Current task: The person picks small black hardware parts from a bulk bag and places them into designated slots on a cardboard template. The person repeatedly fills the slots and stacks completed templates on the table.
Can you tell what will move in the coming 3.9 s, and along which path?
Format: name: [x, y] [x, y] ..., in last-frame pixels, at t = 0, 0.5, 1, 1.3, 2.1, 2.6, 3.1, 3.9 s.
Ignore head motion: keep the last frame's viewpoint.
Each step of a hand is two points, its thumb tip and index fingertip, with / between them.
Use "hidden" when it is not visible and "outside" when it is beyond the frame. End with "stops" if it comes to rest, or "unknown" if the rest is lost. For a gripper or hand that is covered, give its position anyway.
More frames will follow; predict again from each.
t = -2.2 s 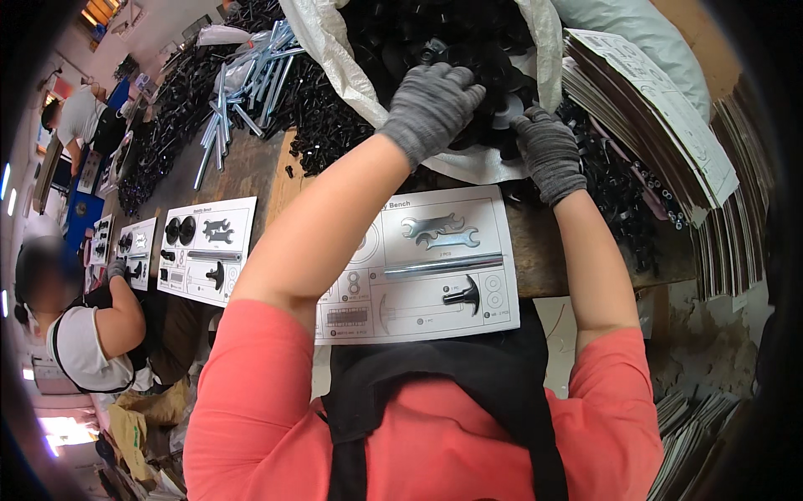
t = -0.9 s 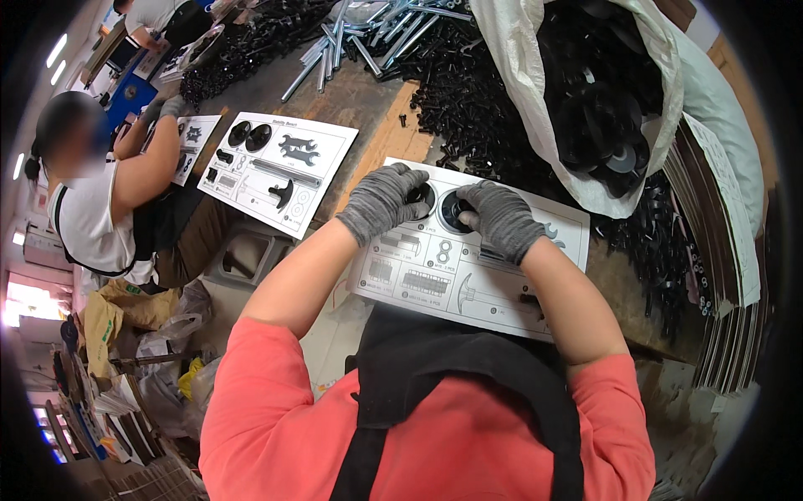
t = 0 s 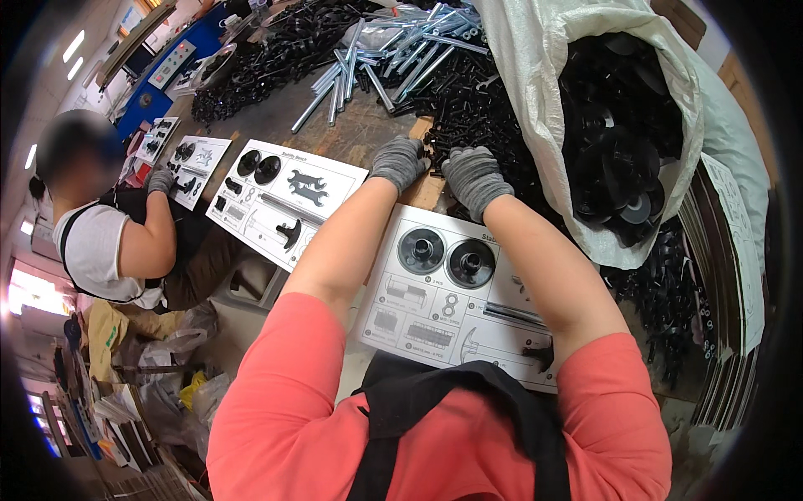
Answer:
short black bolts: [424, 155] [406, 176] [391, 303] [394, 316] [391, 320] stops
left hand: [425, 164]/[419, 151] [400, 186]/[406, 177] [377, 306]/[390, 303] [386, 333]/[398, 301] [393, 336]/[394, 308] [414, 160]/[404, 138] [448, 94]/[432, 91] [455, 211]/[460, 190]
right hand: [458, 176]/[456, 168] [469, 181]/[467, 172] [404, 322]/[402, 307] [410, 340]/[417, 323] [414, 340]/[414, 328] [507, 360]/[499, 344] [529, 369]/[523, 353] [505, 284]/[504, 242]

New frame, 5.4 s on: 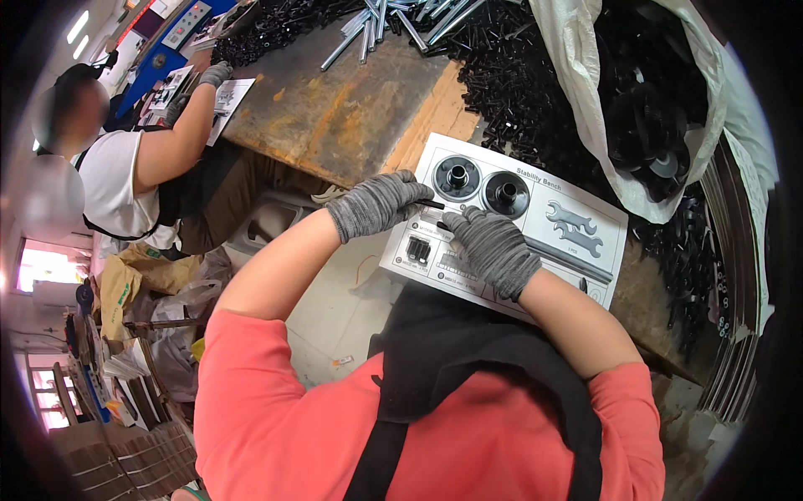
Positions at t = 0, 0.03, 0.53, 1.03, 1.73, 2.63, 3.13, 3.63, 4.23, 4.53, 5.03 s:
white printed cardboard template: [504, 230] [504, 230] [504, 230] [507, 237] [501, 236] [343, 162] [316, 144] [313, 134] stops
black plastic disc: [457, 178] [457, 178] [457, 178] [456, 179] [441, 173] [294, 118] [274, 107] stops
black plastic disc: [506, 194] [506, 194] [506, 194] [506, 195] [488, 190] [320, 123] [295, 111] stops
short black bolts: [418, 249] [418, 249] [418, 249] [420, 250] [401, 243] [260, 164] [244, 151] stops
long black bolts: [434, 210] [434, 214] [441, 220] [436, 219] [419, 211] [278, 143] [258, 131] stops
silver metal rod: hidden hidden hidden hidden hidden hidden hidden [368, 39] [380, 36] [539, 173] [555, 261]
left hand: [416, 209]/[422, 201] [417, 210]/[428, 201] [427, 224]/[432, 208] [410, 217]/[408, 189] [366, 240]/[372, 235] [290, 192]/[301, 177] [266, 177]/[265, 171] [373, 64]/[357, 53] [373, 62]/[376, 77] [483, 184]/[485, 168] [510, 251]/[518, 233]
right hand: [456, 248]/[463, 228] [454, 247]/[460, 225] [459, 232]/[461, 217] [591, 259]/[592, 240] [604, 302]/[603, 270] [448, 240]/[436, 202] [564, 239]/[561, 221] [567, 249]/[565, 233] [563, 248]/[558, 233] [603, 240]/[599, 221] [596, 290]/[603, 276]

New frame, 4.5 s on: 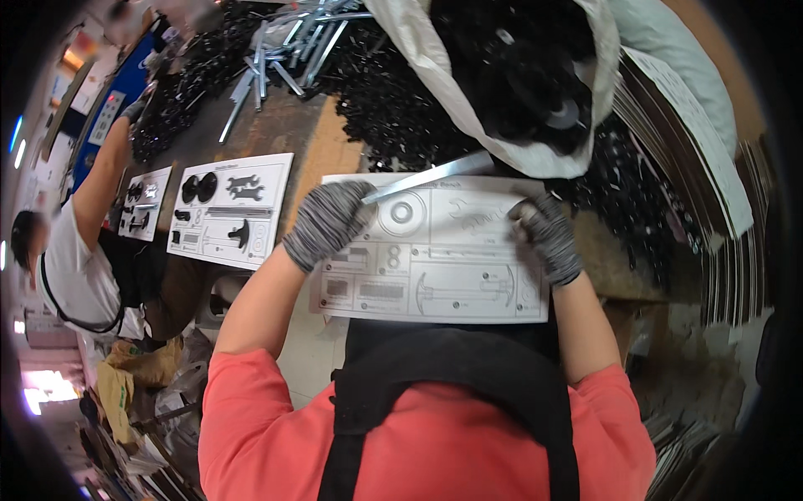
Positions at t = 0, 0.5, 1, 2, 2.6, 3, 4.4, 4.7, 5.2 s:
silver metal rod: [424, 177] [479, 251] stops
flat silver wrench: hidden hidden hidden hidden hidden hidden [432, 197] [473, 206] [476, 209]
left hand: [373, 208]/[372, 191] [427, 259]/[430, 238] [418, 253]/[423, 231] [389, 264]/[393, 245] [375, 267]/[379, 253] [383, 268]/[386, 254] [427, 194]/[451, 167] [446, 223]/[455, 192] [447, 217]/[458, 198]
right hand: [519, 213]/[511, 196] [535, 262]/[538, 245] [559, 242]/[563, 224] [583, 114]/[595, 116] [598, 114]/[606, 113] [585, 121]/[589, 113] [483, 227]/[487, 216] [507, 237]/[511, 220] [505, 230]/[511, 211]

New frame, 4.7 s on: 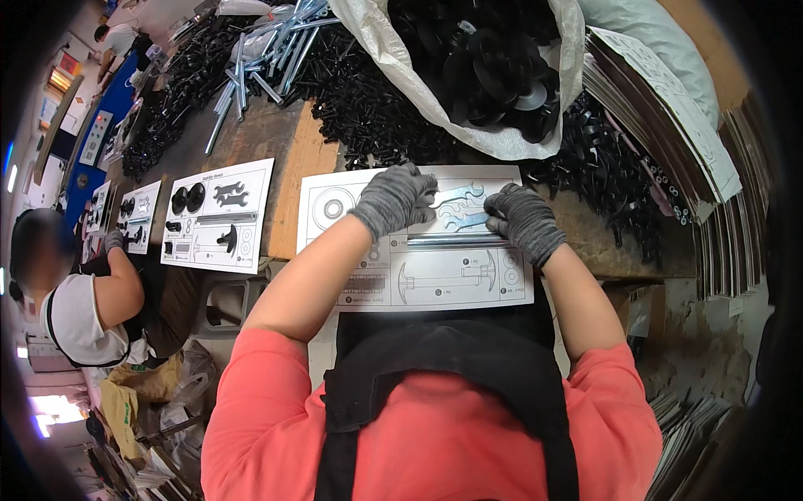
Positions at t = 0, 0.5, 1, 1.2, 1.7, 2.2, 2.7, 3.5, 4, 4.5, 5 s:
black T-shaped knob: hidden hidden hidden hidden [517, 255] [487, 267] stops
black plastic disc: hidden hidden hidden hidden hidden hidden hidden [382, 101] [326, 210] stops
black plastic disc: hidden hidden hidden hidden hidden hidden hidden [453, 104] [389, 200] [382, 206] [375, 204]
left hand: [426, 214]/[433, 183] [427, 209]/[437, 189] [417, 219]/[419, 182] [393, 234]/[391, 201] [345, 251]/[340, 226] [326, 253]/[321, 231] [374, 211]/[364, 173] [372, 116]/[380, 90] [328, 224]/[325, 192] [336, 191]/[321, 167] [341, 60]/[328, 49]
right hand: [489, 224]/[492, 207] [486, 217]/[491, 198] [553, 208]/[562, 197] [618, 233]/[629, 223] [514, 268]/[512, 232] [482, 265]/[503, 271] [521, 175]/[532, 164] [472, 103]/[461, 75] [393, 198]/[390, 183] [388, 184]/[389, 162] [415, 210]/[408, 189]

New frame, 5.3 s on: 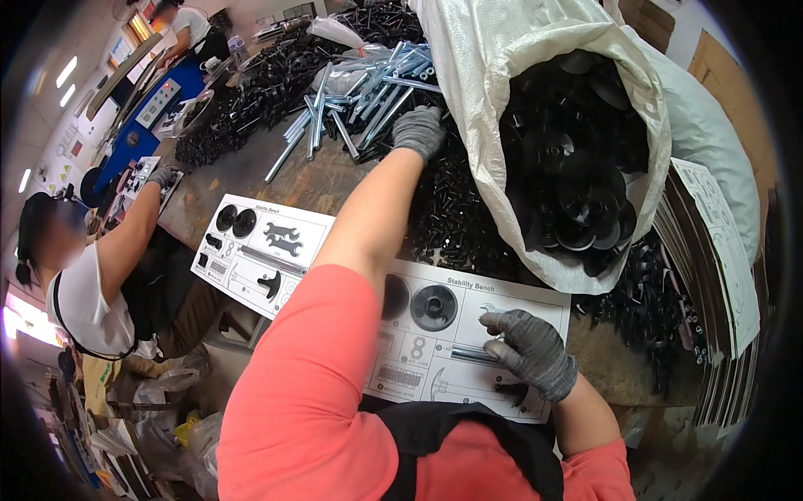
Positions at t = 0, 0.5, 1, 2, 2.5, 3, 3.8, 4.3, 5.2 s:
dull gray wrench: [421, 121] [397, 120] [387, 135] hidden hidden hidden [459, 155] stops
long black bolts: hidden hidden hidden hidden [414, 233] [398, 268] [372, 321] [374, 335] [369, 335]
left hand: [442, 125]/[433, 117] [391, 130]/[387, 125] [379, 145]/[378, 132] [388, 158]/[392, 145] [404, 231]/[417, 219] [412, 183]/[409, 172] [350, 319]/[351, 303] [349, 328]/[346, 319] [359, 328]/[366, 315]
right hand: [486, 351]/[487, 322] [506, 357]/[504, 332] [558, 314]/[559, 296] [533, 353]/[533, 333] [471, 308]/[451, 299] [426, 173]/[428, 156] [403, 337]/[404, 322] [415, 354]/[418, 343] [392, 353]/[395, 332]

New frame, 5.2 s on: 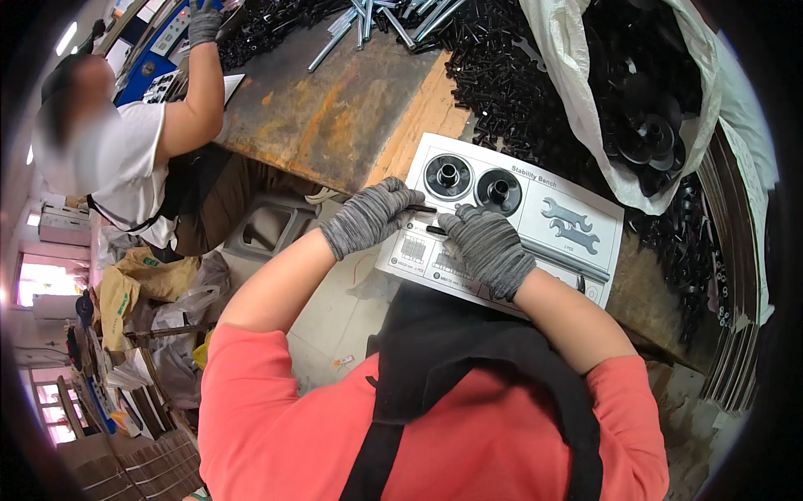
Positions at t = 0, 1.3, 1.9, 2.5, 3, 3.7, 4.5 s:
short black bolts: hidden hidden hidden [452, 109] [412, 252] stops
left hand: [413, 216]/[420, 202] [459, 115]/[463, 94] [463, 121]/[458, 108] [452, 122]/[448, 112] [407, 265]/[402, 252] [417, 268]/[423, 239] [414, 268]/[416, 232]
right hand: [447, 245]/[451, 223] [520, 128]/[520, 109] [515, 121]/[518, 113] [489, 176]/[492, 170] [426, 255]/[434, 247] [426, 266]/[436, 258] [606, 269]/[610, 247]

